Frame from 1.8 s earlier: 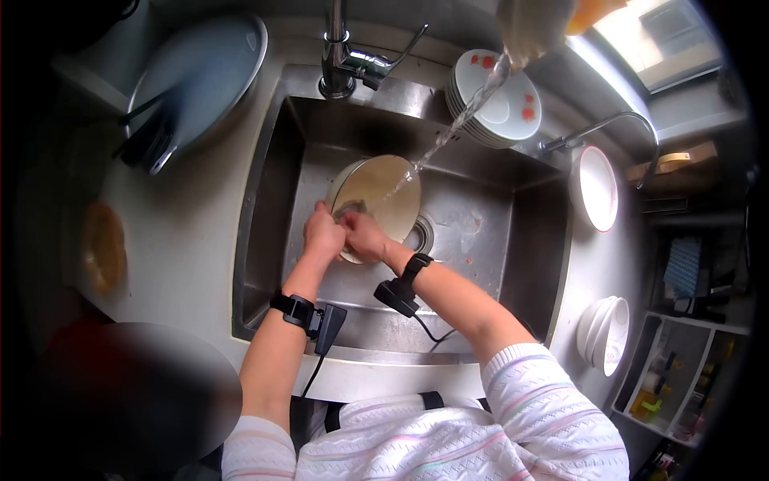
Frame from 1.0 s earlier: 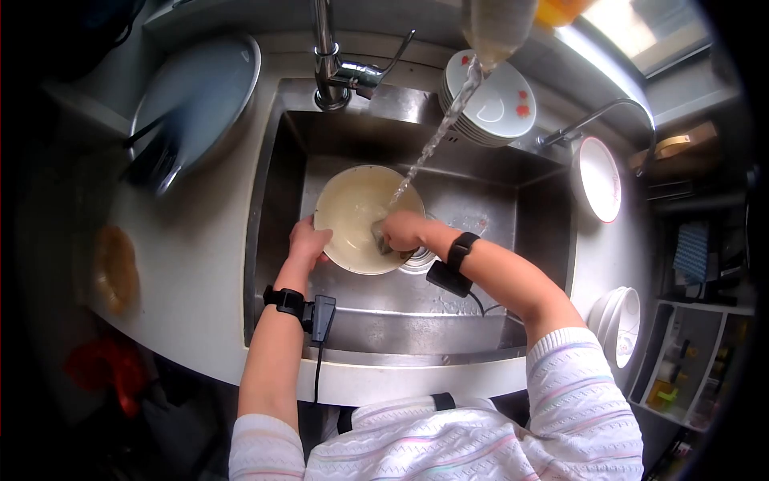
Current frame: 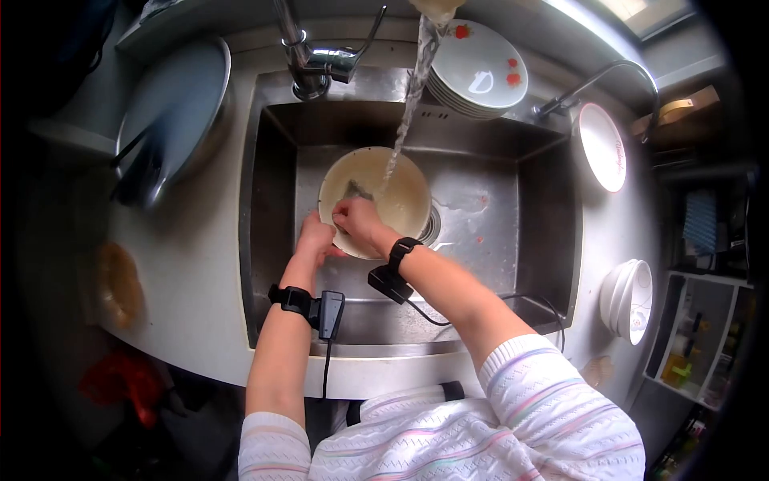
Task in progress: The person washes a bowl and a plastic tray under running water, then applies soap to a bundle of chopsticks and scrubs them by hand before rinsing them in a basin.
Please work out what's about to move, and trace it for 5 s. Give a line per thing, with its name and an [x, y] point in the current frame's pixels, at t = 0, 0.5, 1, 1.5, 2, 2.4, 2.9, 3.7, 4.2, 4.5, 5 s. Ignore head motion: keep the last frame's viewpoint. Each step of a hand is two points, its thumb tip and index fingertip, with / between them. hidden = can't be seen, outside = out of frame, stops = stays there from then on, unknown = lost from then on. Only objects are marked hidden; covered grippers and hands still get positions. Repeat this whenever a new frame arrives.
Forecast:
cream enamel bowl: [375, 201] [376, 204] [375, 205] [376, 203] [385, 193] [401, 221] [409, 217] [378, 204] [391, 246] [394, 232] [383, 246]
gray dishcloth: [356, 195] [356, 222] [351, 217] [356, 213] [386, 221] [438, 165] [424, 160] hidden hidden hidden [408, 177]
left hand: [333, 227]/[333, 210] [332, 228]/[334, 210] [331, 228]/[330, 211] [332, 224]/[332, 206] [374, 235]/[366, 214] [381, 204]/[379, 214] [387, 191]/[384, 200] [360, 167]/[367, 179] [378, 195]/[373, 211] [348, 196]/[365, 210] [341, 217]/[350, 223]
right hand: [337, 216]/[332, 212] [364, 237]/[365, 237] [346, 242]/[340, 237] [356, 252]/[345, 242] [406, 231]/[394, 224] [443, 182]/[446, 171] [416, 163]/[416, 162] [377, 188]/[393, 153] [393, 178]/[402, 155] [424, 156]/[407, 165] [405, 172]/[407, 180]

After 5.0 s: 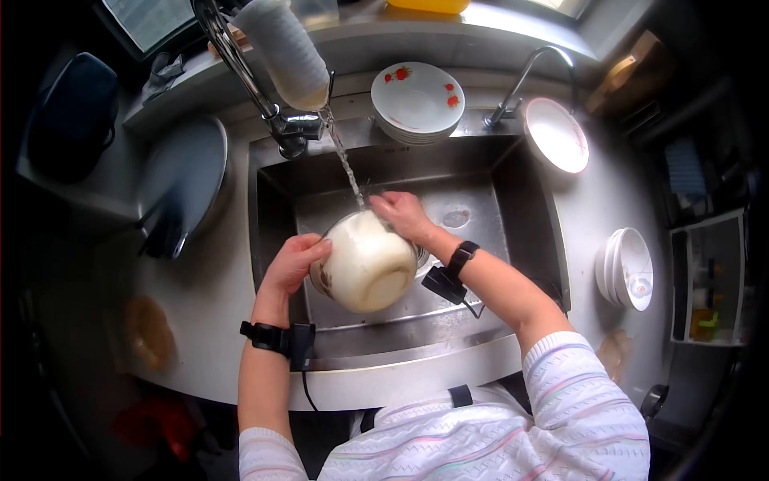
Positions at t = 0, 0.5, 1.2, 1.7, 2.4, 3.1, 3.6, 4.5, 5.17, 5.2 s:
cream enamel bowl: [365, 261] [361, 235] [371, 226] [375, 256] [354, 238] [368, 252] [353, 237] [366, 230] [356, 243] [356, 243]
gray dishcloth: [376, 202] hidden hidden hidden [370, 232] [356, 222] [389, 243] [416, 260] [418, 266] [418, 267]
left hand: [326, 241]/[336, 246] [313, 210]/[337, 214] [321, 201]/[347, 218] [328, 236]/[345, 237] [308, 245]/[327, 230] [327, 223]/[342, 222] [307, 243]/[323, 233] [371, 278]/[374, 275] [300, 233]/[293, 220] [301, 235]/[292, 222]
right hand: [372, 198]/[377, 205] [338, 226]/[339, 200] [348, 224]/[355, 196] [395, 207]/[385, 219] [343, 240]/[351, 209] [349, 206]/[353, 202] [394, 217]/[403, 206] [408, 236]/[405, 224] [404, 243]/[400, 240] [403, 244]/[400, 242]

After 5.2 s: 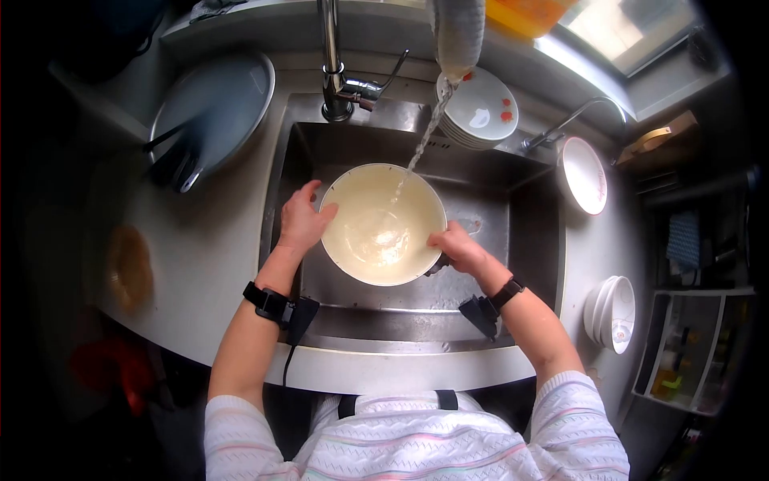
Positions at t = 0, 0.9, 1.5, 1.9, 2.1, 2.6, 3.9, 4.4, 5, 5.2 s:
cream enamel bowl: [383, 225] [401, 244] [395, 243] [402, 250] [393, 244] [392, 240] [384, 207] [380, 220] [410, 244] [394, 231]
gray dishcloth: [437, 263] [399, 190] [401, 191] [390, 192] [412, 197] [436, 212] [424, 216] [400, 242] [404, 205] [410, 221]
left hand: [329, 202]/[322, 186] [352, 246]/[364, 240] [348, 244]/[361, 235] [351, 248]/[364, 241] [343, 243]/[355, 235] [346, 232]/[356, 219] [399, 231]/[405, 204] [371, 197]/[388, 195] [387, 187]/[408, 195] [375, 179]/[399, 188]
right hand: [430, 238]/[424, 235] [410, 194]/[414, 190] [410, 196]/[411, 191] [403, 197]/[402, 191] [420, 200]/[418, 196] [427, 216]/[428, 220] [434, 217]/[418, 196] [406, 252]/[389, 226] [403, 210]/[394, 189] [407, 225]/[406, 201]

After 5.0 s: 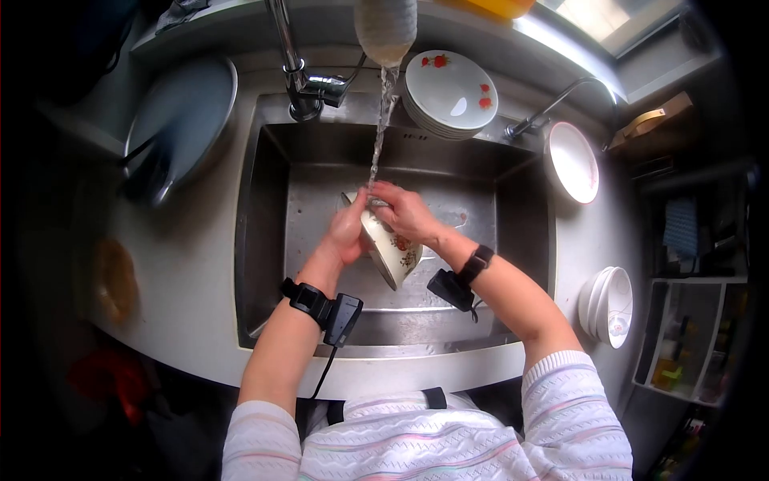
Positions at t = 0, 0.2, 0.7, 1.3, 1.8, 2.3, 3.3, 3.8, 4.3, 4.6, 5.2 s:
cream enamel bowl: [387, 244] [370, 231] [362, 224] [381, 219] [392, 209] [399, 233] [259, 289] [143, 243] [123, 226] stops
gray dishcloth: [377, 204] [385, 221] [412, 254] [430, 258] hidden hidden [327, 346] [160, 295] [191, 305] [340, 312] [517, 205]
chrome faucet lever: [357, 69] [357, 69] hidden hidden [354, 49] stops
amber flower-shaped plastic tray: [115, 279] [115, 279] [115, 279] [115, 279] [115, 279] [115, 279] [120, 271] [108, 291] [165, 334] [180, 315] [260, 279]
left hand: [360, 186]/[383, 192] [347, 178]/[374, 186] [363, 160]/[361, 141] [351, 91]/[366, 76] [346, 102]/[361, 69] [322, 244]/[332, 197] [105, 309]/[108, 314] [94, 322]/[96, 319] [130, 345]/[133, 338] [140, 327]/[145, 317] [208, 277]/[213, 256]
right hand: [376, 209]/[367, 188] [382, 225]/[380, 200] [402, 232]/[398, 230] [428, 225]/[426, 219] [452, 223]/[440, 185] [478, 237]/[479, 202] [292, 310]/[292, 300] [135, 264]/[146, 258] [169, 279]/[182, 268] [332, 279]/[327, 261] [520, 202]/[501, 177]

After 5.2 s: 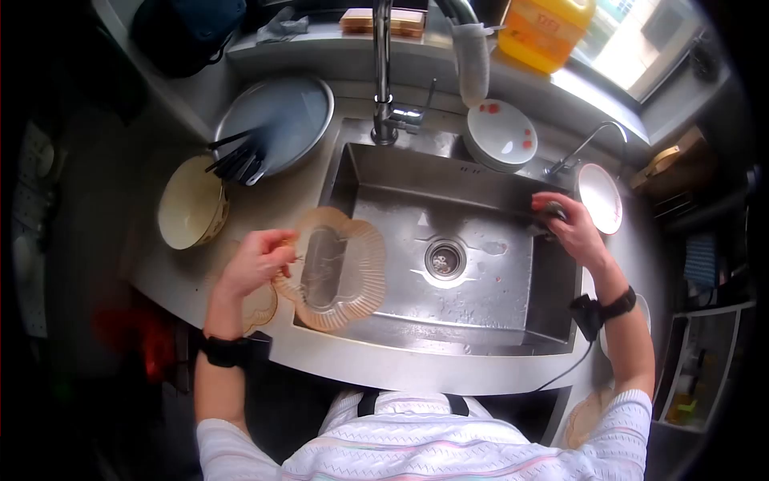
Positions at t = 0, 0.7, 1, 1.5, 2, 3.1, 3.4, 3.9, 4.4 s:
gray dishcloth: [548, 219] [497, 211] [477, 208] [426, 254] [445, 239] [478, 253] [482, 254] [475, 261] hidden
chrome faucet lever: [429, 96] [430, 114] [434, 113] [442, 110] [449, 108] stops
amber flower-shaped plastic tray: [330, 268] [432, 229] [437, 224] [447, 236] [443, 245] [411, 223] [399, 223] [404, 253] [457, 242]
left hand: [293, 249]/[299, 236] [404, 231]/[405, 206] [415, 233]/[410, 211] [430, 238]/[429, 214] [426, 250]/[427, 229] [390, 224]/[390, 199] [376, 224]/[376, 201] [376, 237]/[383, 225] [420, 261]/[440, 233]
right hand: [550, 216]/[536, 197] [459, 109]/[443, 98] [476, 211]/[471, 189] [435, 260]/[430, 251] [450, 239]/[451, 236] [481, 248]/[482, 244] [485, 250]/[483, 246] [469, 256]/[476, 248] [492, 246]/[492, 235]

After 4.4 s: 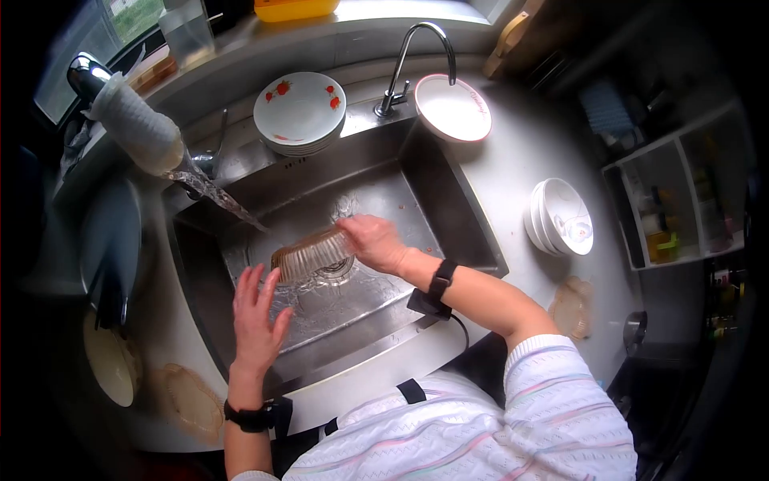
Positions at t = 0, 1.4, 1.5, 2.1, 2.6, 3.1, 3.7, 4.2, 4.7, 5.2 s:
gray dishcloth: hidden [300, 257] [284, 275] [303, 277] [301, 281] [298, 233] [390, 246] [528, 343] [535, 365] [528, 362]
amber flower-shaped plastic tray: [312, 254] [516, 148] stops
amber flower-shaped plastic tray: [190, 402] [280, 256] [281, 251] [290, 255] [291, 254] [308, 262] [299, 253] [299, 255] [448, 211] [532, 142]
amber flower-shaped plastic tray: [572, 308] [572, 308] [572, 308] [572, 308] [572, 308] [572, 308] [572, 308] [572, 308] [560, 319] [525, 305]
left hand: [279, 307]/[277, 271] [254, 269]/[245, 250] [260, 269]/[252, 251] [267, 259]/[263, 254] [264, 255]/[262, 249] [278, 260]/[283, 245] [270, 261]/[268, 243] [272, 256]/[271, 236] [402, 204]/[405, 185] [530, 160]/[501, 142]
right hand: [350, 234]/[343, 224] [302, 250]/[296, 240] [292, 280]/[280, 265] [312, 283]/[299, 273] [312, 285]/[304, 288] [309, 229]/[293, 226] [375, 233]/[385, 234] [560, 315]/[533, 324] [555, 346]/[548, 345] [539, 330]/[528, 343]

